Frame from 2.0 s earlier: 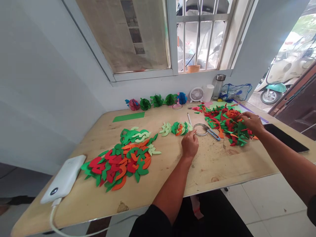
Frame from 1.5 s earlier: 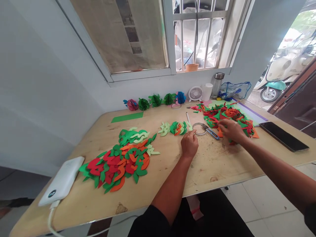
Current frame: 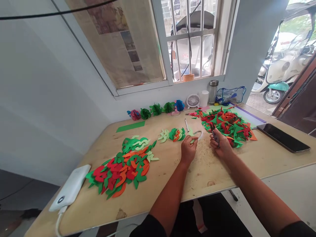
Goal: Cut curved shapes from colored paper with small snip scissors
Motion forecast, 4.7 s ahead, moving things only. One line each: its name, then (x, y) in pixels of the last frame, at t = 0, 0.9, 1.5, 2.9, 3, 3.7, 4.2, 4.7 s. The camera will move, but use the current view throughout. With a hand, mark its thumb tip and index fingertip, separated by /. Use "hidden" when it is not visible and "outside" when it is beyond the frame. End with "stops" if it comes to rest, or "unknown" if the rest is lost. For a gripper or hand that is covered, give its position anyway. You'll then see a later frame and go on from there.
small snip scissors with blue handle: (215, 135) (215, 131) (214, 135) (203, 134) stops
thin roll of white tape: (197, 136) (202, 138) (200, 138) stops
right hand: (214, 130)/(211, 132) (208, 133)/(209, 135) (207, 135)/(207, 137) (204, 136)/(201, 141) (204, 136)/(201, 141) (204, 135)/(202, 141) (203, 136)/(201, 140) (203, 137)/(200, 139)

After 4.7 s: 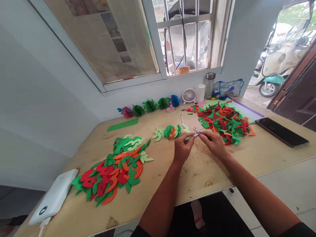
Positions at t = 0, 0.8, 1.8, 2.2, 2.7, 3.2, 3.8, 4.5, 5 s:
light green curved paper cutout: (186, 130) (187, 131) (186, 131) (187, 131) (183, 130) (181, 130) (181, 130) (179, 130) (178, 131)
left hand: (195, 137)/(197, 135) (194, 137)/(196, 135) (195, 138)/(196, 135) (196, 138)/(197, 136) (193, 136)/(194, 134) (192, 135)/(192, 132) stops

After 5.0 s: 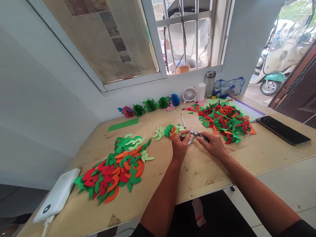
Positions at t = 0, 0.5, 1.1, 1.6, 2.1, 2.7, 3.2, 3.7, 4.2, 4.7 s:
small snip scissors with blue handle: (199, 135) (200, 134) (199, 134) (199, 135) (200, 134) (205, 130) (200, 133) (198, 138) (197, 139) (195, 139)
thin roll of white tape: (192, 138) (192, 138) (192, 138) (192, 138) (193, 138) (197, 135) (194, 140) stops
light green curved paper cutout: (179, 130) (180, 129) (179, 129) (179, 129) (180, 129) (191, 126) (181, 127) (187, 130) (186, 131) (178, 128)
left hand: (191, 134)/(191, 132) (192, 135)/(192, 132) (190, 134)/(191, 131) (192, 134)/(192, 132) (192, 135)/(192, 132) (199, 135)/(200, 131) (191, 132)/(192, 130) (194, 135)/(192, 136) (193, 137)/(190, 137) (185, 134)/(184, 135)
right hand: (197, 138)/(198, 139) (198, 137)/(198, 138) (197, 137)/(198, 137) (197, 138)/(198, 138) (198, 136)/(199, 138) (202, 133)/(204, 132) (199, 137)/(201, 134) (195, 141)/(197, 138) stops

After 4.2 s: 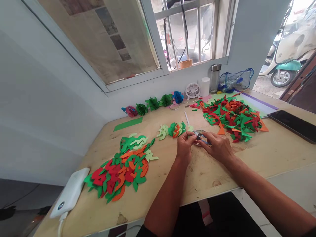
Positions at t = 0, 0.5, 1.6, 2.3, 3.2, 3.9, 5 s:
light green curved paper cutout: (190, 130) (182, 127) (185, 128) (187, 129) (186, 128) (175, 130) (185, 131)
left hand: (197, 136)/(195, 136) (189, 133)/(188, 134) (198, 144)/(198, 130) (201, 146)/(198, 128) (200, 144)/(196, 127) (190, 138)/(183, 127) (195, 134)/(200, 130)

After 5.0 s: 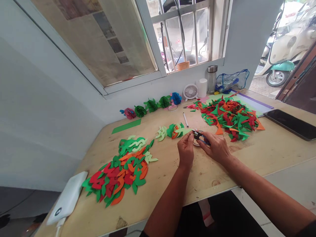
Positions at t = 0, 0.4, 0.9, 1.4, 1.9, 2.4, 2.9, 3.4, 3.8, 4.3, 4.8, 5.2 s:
right hand: (198, 142)/(199, 135) (197, 142)/(197, 134) (197, 142)/(196, 133) (197, 142)/(197, 134) (201, 139)/(198, 138) (200, 139)/(198, 137) (200, 138)/(199, 139) (201, 139)/(200, 139) (200, 139)/(199, 138) (201, 138)/(201, 141) stops

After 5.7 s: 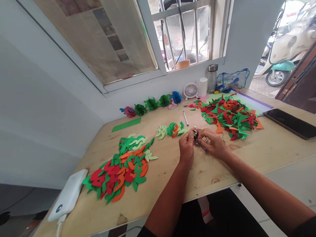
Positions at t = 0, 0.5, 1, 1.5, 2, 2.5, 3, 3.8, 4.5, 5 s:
small snip scissors with blue handle: (198, 138) (204, 136) (206, 146) (211, 151) stops
light green curved paper cutout: (184, 131) (178, 130) (180, 129) (196, 133) (202, 134) (205, 136) (200, 143) (202, 144) (205, 143) (205, 142)
left hand: (194, 131)/(196, 128) (189, 131)/(189, 127) (191, 133)/(190, 129) (201, 138)/(197, 127) unknown
right hand: (199, 140)/(200, 141) (204, 133)/(205, 135) (203, 140)/(203, 141) (205, 134)/(206, 136) (207, 130)/(207, 131) (205, 131)/(207, 133) (199, 137)/(202, 139) (200, 135)/(202, 137) stops

